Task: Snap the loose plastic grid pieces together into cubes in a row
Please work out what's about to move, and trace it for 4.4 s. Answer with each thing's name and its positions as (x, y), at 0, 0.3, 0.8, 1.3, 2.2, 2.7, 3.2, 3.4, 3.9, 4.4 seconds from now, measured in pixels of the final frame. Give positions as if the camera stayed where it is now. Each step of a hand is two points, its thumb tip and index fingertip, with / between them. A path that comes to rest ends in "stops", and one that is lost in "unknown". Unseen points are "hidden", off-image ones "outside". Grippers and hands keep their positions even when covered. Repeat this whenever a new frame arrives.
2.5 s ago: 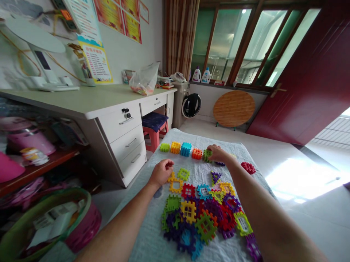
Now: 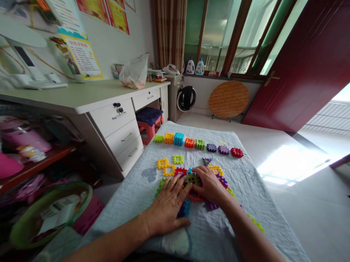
green window piece: (192, 180) (193, 171) stops
green square frame piece: (162, 185) hidden hidden hidden (157, 179) stops
dark purple square frame piece: (181, 209) hidden hidden hidden hidden (159, 190) stops
blue square piece: (185, 207) (180, 200) (174, 188) (173, 189) (170, 187) stops
solid green square piece: (159, 193) (149, 189) stops
purple window piece: (236, 216) (236, 216) (236, 216) (220, 192) hidden hidden hidden hidden hidden hidden
lime green lattice piece: (255, 223) (255, 223) (254, 224) (226, 197) (221, 172) hidden hidden hidden hidden hidden
lime green arch window piece: (228, 197) (228, 197) (228, 197) (217, 181) (201, 168) stops
left hand: (188, 225)/(194, 187) (180, 193)/(184, 176) (179, 188)/(183, 177) (177, 186)/(182, 179) (178, 187)/(183, 181) (207, 197)/(215, 177) (206, 199)/(207, 179) (202, 192)/(203, 175) (181, 161)/(180, 151) (178, 164)/(182, 157)
right hand: (191, 185)/(190, 174) (209, 167)/(207, 160) (249, 233)/(236, 198) (226, 203)/(217, 184) (225, 164)/(220, 164) (206, 178)/(206, 171) (204, 184)/(202, 170) (206, 179)/(204, 170) (212, 172)/(212, 169) (213, 173)/(212, 171)

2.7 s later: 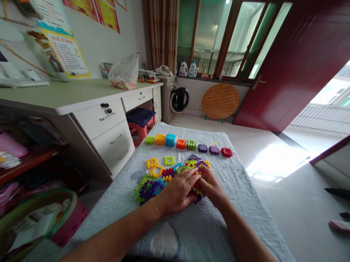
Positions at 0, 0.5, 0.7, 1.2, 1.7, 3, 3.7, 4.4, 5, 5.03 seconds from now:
lime green grid piece: (169, 161) (169, 161) (169, 161) (169, 156) (172, 158) (151, 143) (151, 138) stops
left hand: (196, 197)/(204, 177) (195, 199)/(197, 180) (191, 193)/(192, 175) (172, 162)/(172, 152) (169, 165)/(173, 158) (151, 149)/(152, 142) (147, 141)/(153, 137) (147, 144)/(153, 140) (152, 164)/(159, 154) (152, 165)/(159, 155)
right hand: (196, 178)/(196, 171) (193, 184)/(192, 171) (196, 179)/(194, 170) (202, 172)/(202, 169) (203, 173)/(202, 171) (203, 175)/(202, 174) stops

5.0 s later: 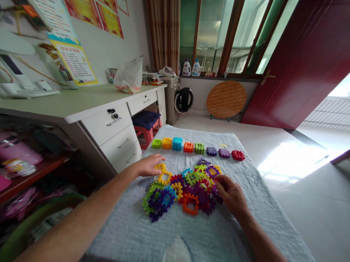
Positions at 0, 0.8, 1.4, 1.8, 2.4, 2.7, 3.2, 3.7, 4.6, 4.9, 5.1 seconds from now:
yellow grid piece: (160, 167) (166, 174) (172, 166) (173, 164) (160, 162) (160, 163) (161, 159) (167, 139) stops
yellow square frame piece: (165, 178) (166, 179) (172, 169) (173, 167) (160, 165) (160, 165) (161, 161) (167, 141) (168, 141) (168, 142) hidden
left hand: (160, 171)/(166, 160) (165, 181)/(169, 173) (174, 175)/(174, 167) (173, 171)/(173, 165) (161, 169)/(158, 164) (161, 170)/(157, 165) (162, 165)/(160, 158) (166, 144)/(168, 138) (165, 143)/(171, 138) (168, 144)/(173, 131) (173, 161)/(178, 150)

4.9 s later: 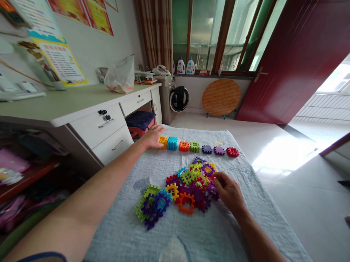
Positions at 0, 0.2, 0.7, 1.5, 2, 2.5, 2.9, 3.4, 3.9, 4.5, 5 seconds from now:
green window piece: (188, 177) (188, 177) (188, 177) (198, 176) (198, 176) (196, 180) (192, 183) (193, 185) (196, 184) stops
green square frame piece: (151, 193) (151, 193) (151, 193) (159, 182) (172, 181) (172, 175) (190, 183) hidden hidden hidden hidden
left hand: (163, 144)/(167, 130) (168, 161)/(173, 150) (140, 208)/(149, 186) (155, 185)/(162, 182) (171, 190)/(178, 174) (170, 184)/(178, 167) (189, 191)/(196, 176) (191, 192)/(196, 181) (195, 194)/(196, 181) (198, 191)/(202, 173) (197, 192)/(205, 164)
right hand: (214, 180)/(212, 178) (216, 179)/(212, 177) (195, 187)/(189, 176) (197, 188)/(199, 183) (197, 184)/(201, 175) (201, 187)/(196, 174) (207, 183)/(205, 168) (209, 182)/(207, 168) (209, 182)/(207, 168) (201, 188)/(201, 169) (199, 190)/(198, 175)

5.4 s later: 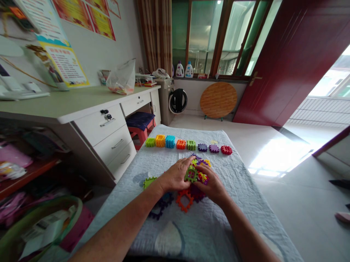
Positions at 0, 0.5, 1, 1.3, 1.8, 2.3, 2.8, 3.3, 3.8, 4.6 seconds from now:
green window piece: (191, 174) (189, 171) (183, 167) (191, 147) (191, 143) stops
left hand: (190, 183)/(196, 158) (190, 168)/(189, 163) (183, 164)/(182, 158) (166, 156)/(166, 150) (157, 154)/(157, 148) (157, 154)/(157, 149) (157, 154)/(157, 149) (157, 155)/(157, 149) (155, 154)/(156, 148) (174, 179)/(177, 174)
right hand: (195, 181)/(195, 168) (193, 179)/(192, 165) (182, 174)/(181, 165) (190, 154)/(189, 145) (193, 147)/(191, 140) (190, 148)/(190, 142) (190, 148)/(191, 142) (189, 147)/(190, 141) (195, 156)/(194, 146) (194, 184)/(189, 176)

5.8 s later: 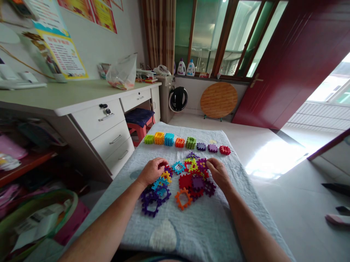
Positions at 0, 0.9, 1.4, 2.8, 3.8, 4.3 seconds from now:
solid purple square piece: (197, 183) (197, 183) (197, 183) (205, 167) (218, 166) (217, 166)
left hand: (164, 167)/(169, 166) (161, 163)/(165, 162) (161, 163)/(165, 162) (179, 175)/(186, 170) (156, 156)/(156, 154) (158, 157)/(158, 155)
right hand: (207, 163)/(205, 166) (211, 168)/(210, 159) (206, 176)/(204, 167) (203, 170)/(203, 161) (217, 169)/(217, 161) (215, 169)/(217, 163)

